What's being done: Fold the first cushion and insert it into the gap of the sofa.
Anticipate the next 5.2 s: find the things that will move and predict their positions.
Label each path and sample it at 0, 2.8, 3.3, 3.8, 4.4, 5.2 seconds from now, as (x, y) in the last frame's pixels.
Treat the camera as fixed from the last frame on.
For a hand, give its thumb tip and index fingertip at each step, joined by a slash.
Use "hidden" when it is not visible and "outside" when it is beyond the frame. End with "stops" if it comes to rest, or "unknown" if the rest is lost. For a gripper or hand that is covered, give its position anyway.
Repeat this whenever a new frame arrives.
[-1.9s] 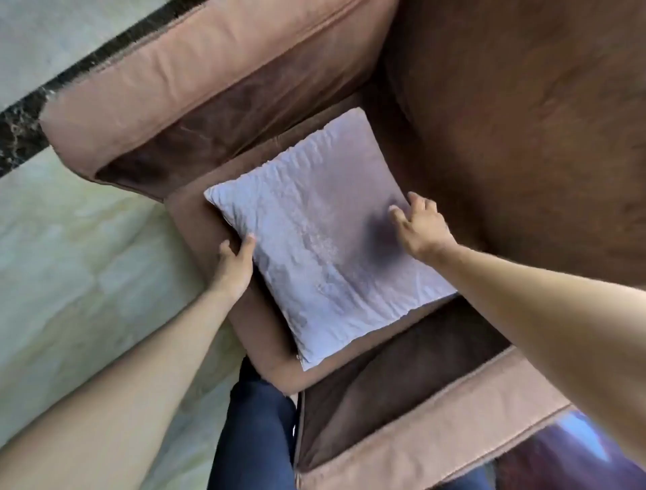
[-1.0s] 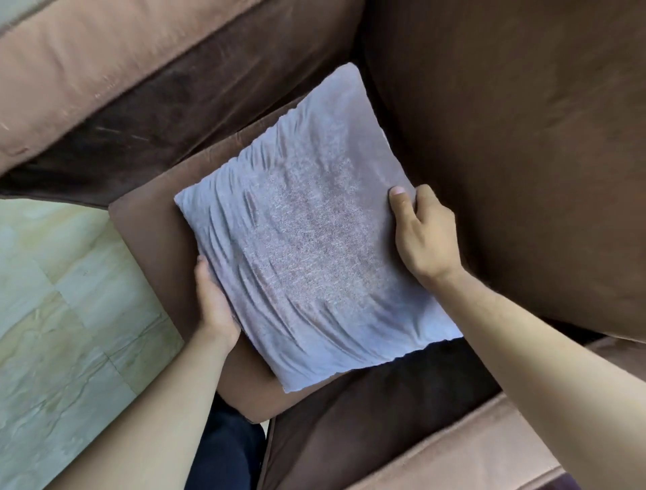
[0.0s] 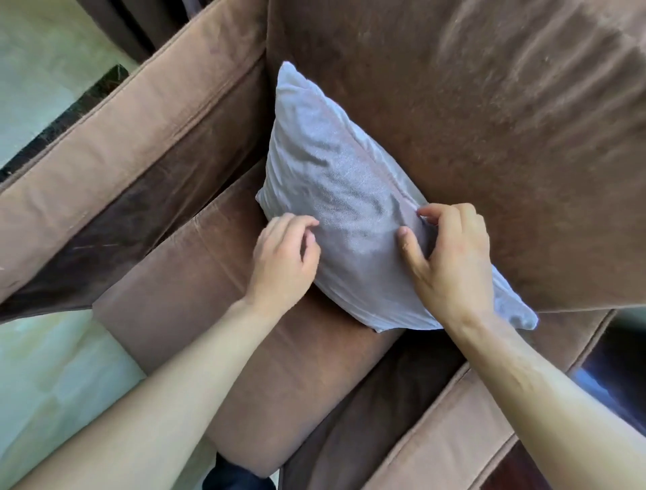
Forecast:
wrinkled grey velvet cushion: (363, 217) (383, 212) (384, 215) (384, 218) (334, 219) (319, 225)
left hand: (313, 234)/(322, 224) (549, 262)/(526, 268) unknown

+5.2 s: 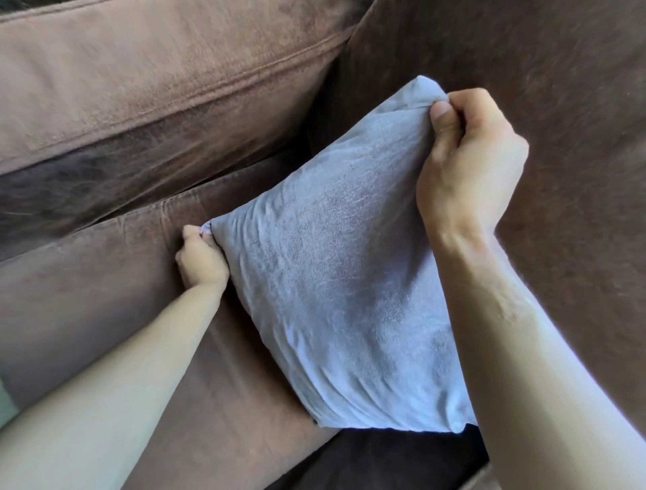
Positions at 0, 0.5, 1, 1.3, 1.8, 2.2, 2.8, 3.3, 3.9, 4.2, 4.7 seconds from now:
wrinkled grey velvet cushion: (353, 278) (354, 273) (412, 289) (417, 296) (426, 313) (424, 325) (440, 333) (440, 333) (403, 311) (398, 310) (381, 303)
left hand: (195, 232)/(200, 239) (248, 315)/(265, 315) (263, 279)/(247, 273) (391, 235)/(396, 181) (417, 224)/(429, 184) (383, 151)/(395, 144) (410, 317)/(397, 294) (417, 342)/(395, 335) (346, 180)/(361, 140) (384, 231)/(408, 176) (402, 403)/(420, 327)
right hand: (447, 97)/(431, 114) (459, 297)/(463, 291) (469, 296)/(463, 285) (460, 352)/(457, 332) (549, 422)/(543, 402) (569, 422)/(564, 428) (499, 417)/(489, 426) (456, 399)/(453, 379) (534, 432)/(545, 406) (530, 439)/(537, 414) outside/(530, 447)

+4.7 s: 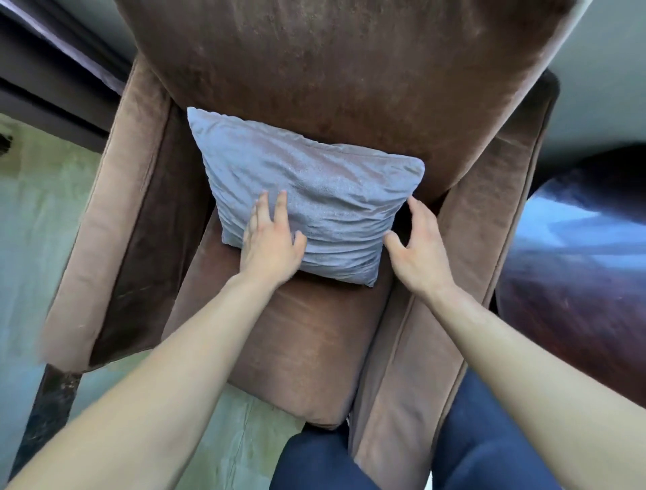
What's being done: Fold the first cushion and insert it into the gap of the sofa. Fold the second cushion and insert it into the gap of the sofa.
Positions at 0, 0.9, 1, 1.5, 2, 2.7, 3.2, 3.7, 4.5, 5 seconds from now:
left hand: (298, 230)/(278, 190) (565, 488)/(554, 415) outside outside outside outside outside outside outside unknown
right hand: (387, 230)/(410, 195) outside outside outside outside outside outside outside outside unknown

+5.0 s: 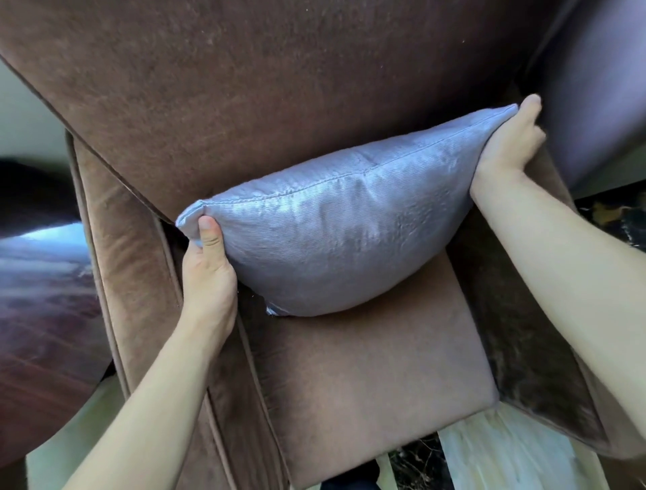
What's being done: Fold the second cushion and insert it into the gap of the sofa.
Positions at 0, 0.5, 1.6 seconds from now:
smooth blue-grey cushion: (339, 218) (354, 211) (334, 225)

